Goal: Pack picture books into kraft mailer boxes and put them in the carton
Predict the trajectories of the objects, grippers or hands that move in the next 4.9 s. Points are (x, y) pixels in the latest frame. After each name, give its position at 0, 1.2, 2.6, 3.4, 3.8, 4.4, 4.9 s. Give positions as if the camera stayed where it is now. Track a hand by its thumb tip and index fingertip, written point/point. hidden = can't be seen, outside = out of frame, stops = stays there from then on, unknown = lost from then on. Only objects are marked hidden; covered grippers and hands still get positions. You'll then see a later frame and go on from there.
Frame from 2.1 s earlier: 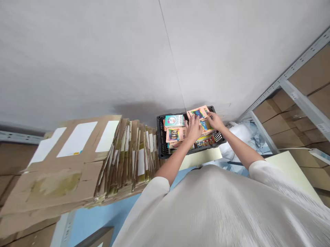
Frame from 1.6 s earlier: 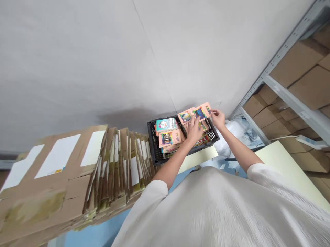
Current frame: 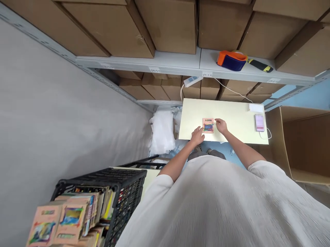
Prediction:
small pink picture book: (208, 126) (207, 121) (206, 119) (202, 121) (202, 122) (212, 121) (205, 120)
left hand: (203, 135)/(203, 128) (205, 132)/(206, 126) (204, 122)/(205, 116) (200, 129)/(200, 123) (200, 130)/(200, 123) (209, 127)/(209, 120) (202, 123)/(200, 117)
right hand: (216, 124)/(213, 120) (209, 124)/(208, 122) (209, 120)/(209, 122) (208, 127)/(206, 124) (207, 126)/(206, 123) (214, 124)/(215, 124) (207, 124)/(206, 124)

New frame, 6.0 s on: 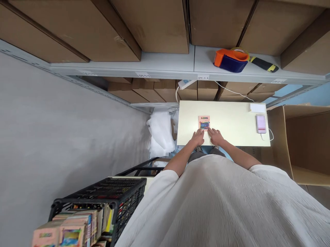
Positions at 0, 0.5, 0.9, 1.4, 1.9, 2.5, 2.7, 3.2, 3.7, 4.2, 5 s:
small pink picture book: (204, 123) (204, 122) (202, 120) (194, 117) (187, 113) (186, 112) stops
black and yellow utility knife: (264, 64) (264, 64) (264, 64) (264, 64) (264, 64) (264, 64) (264, 64) (264, 64) (260, 62) (265, 93) (250, 124)
left hand: (203, 141)/(205, 131) (206, 139)/(205, 130) (203, 136)/(203, 128) (193, 135)/(195, 126) (186, 130)/(187, 121) (185, 130)/(186, 120) (188, 131)/(190, 122) (212, 126)/(213, 117) (222, 127)/(222, 118) (224, 129)/(224, 121) (220, 134)/(220, 129)
right hand: (211, 140)/(206, 130) (212, 139)/(206, 129) (210, 137)/(205, 128) (202, 133)/(198, 125) (193, 129)/(191, 120) (194, 129)/(192, 119) (208, 123)/(207, 114) (256, 83)/(258, 74) (258, 68)/(259, 64) (262, 102)/(263, 98) (249, 129)/(248, 126)

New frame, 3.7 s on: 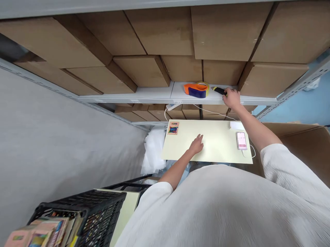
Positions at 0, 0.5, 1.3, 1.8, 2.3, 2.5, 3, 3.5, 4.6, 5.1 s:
black and yellow utility knife: (221, 91) (230, 113) (231, 142) stops
orange and blue tape dispenser: (196, 90) (196, 90) (196, 90) (196, 90) (194, 91) (194, 91) (216, 125) (222, 141) stops
left hand: (202, 144)/(203, 135) (205, 146)/(206, 138) (202, 151)/(203, 146) (198, 148)/(199, 143) (193, 146)/(195, 141) (193, 147)/(195, 141) (198, 147)/(200, 142) (201, 153)/(202, 149) (191, 153)/(191, 146) (168, 163)/(168, 155)
right hand: (221, 94)/(223, 91) (231, 120)/(232, 117) (231, 147)/(232, 143) (215, 112)/(215, 108) (197, 96)/(200, 89) (198, 99)/(200, 93) (215, 132)/(216, 131) (220, 147)/(221, 146) (205, 140)/(205, 140) (177, 147)/(177, 147)

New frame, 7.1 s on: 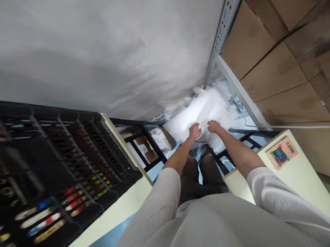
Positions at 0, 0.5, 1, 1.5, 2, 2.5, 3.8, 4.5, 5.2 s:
translucent white foam sheet: (204, 123) (207, 121) (200, 128) (197, 127) (196, 125) (200, 124) (268, 179) (264, 195) (252, 185)
left hand: (200, 129)/(201, 124) (206, 123)/(204, 118) (195, 123)/(197, 121) (188, 122)/(192, 121) (184, 124)/(185, 120) (190, 123)/(193, 119) (272, 177)/(280, 173) (266, 202)/(270, 194) (253, 192)/(254, 183)
right hand: (208, 127)/(207, 125) (211, 123)/(208, 124) (202, 121)/(200, 123) (202, 117)/(200, 119) (208, 118)/(204, 112) (210, 121)/(206, 112) (306, 222)/(294, 202) (298, 225)/(286, 210) (274, 220)/(268, 205)

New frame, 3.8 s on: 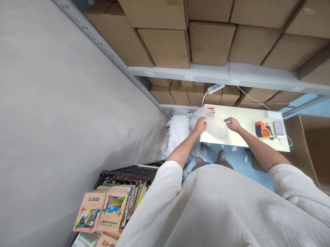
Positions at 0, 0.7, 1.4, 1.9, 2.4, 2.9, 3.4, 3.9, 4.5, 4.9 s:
small pink picture book: (209, 112) (209, 112) (209, 112) (209, 112) (209, 112) (209, 112) (219, 115) (225, 129) stops
translucent white foam sheet: (212, 124) (227, 131) (222, 133) (221, 134) (221, 134) (221, 134) (221, 134) (221, 134) (229, 136) (229, 132)
left hand: (204, 122)/(207, 119) (222, 132)/(224, 128) (215, 134)/(216, 131) (212, 133)/(214, 131) (210, 126)/(210, 119) (208, 129)/(210, 120) (208, 129)/(209, 123) (221, 136)/(223, 130) (223, 139)/(225, 133) (223, 139)/(225, 133)
right hand: (228, 124)/(223, 122) (241, 127)/(236, 127) (234, 135)/(230, 133) (231, 135)/(228, 133) (216, 119)/(214, 118) (212, 118)/(212, 118) (223, 120)/(223, 120) (230, 135)/(229, 136) (236, 136)/(237, 134) (234, 134)/(235, 132)

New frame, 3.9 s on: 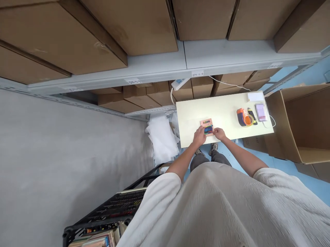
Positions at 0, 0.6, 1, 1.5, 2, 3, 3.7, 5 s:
translucent white foam sheet: (208, 129) (214, 130) (213, 126) (208, 128) (207, 129) (207, 126) (202, 127) (203, 125)
left hand: (204, 135)/(205, 127) (207, 138)/(208, 130) (207, 138)/(209, 129) (203, 136)/(206, 128) (206, 134)/(209, 130) (209, 126)/(208, 127) (196, 131)/(198, 129) (199, 125)/(199, 123)
right hand: (214, 132)/(213, 132) (220, 130)/(222, 127) (217, 129)/(219, 126) (210, 132)/(208, 129) (214, 130)/(212, 126) (209, 122)/(210, 126) (204, 132)/(201, 131) (207, 123)/(206, 124)

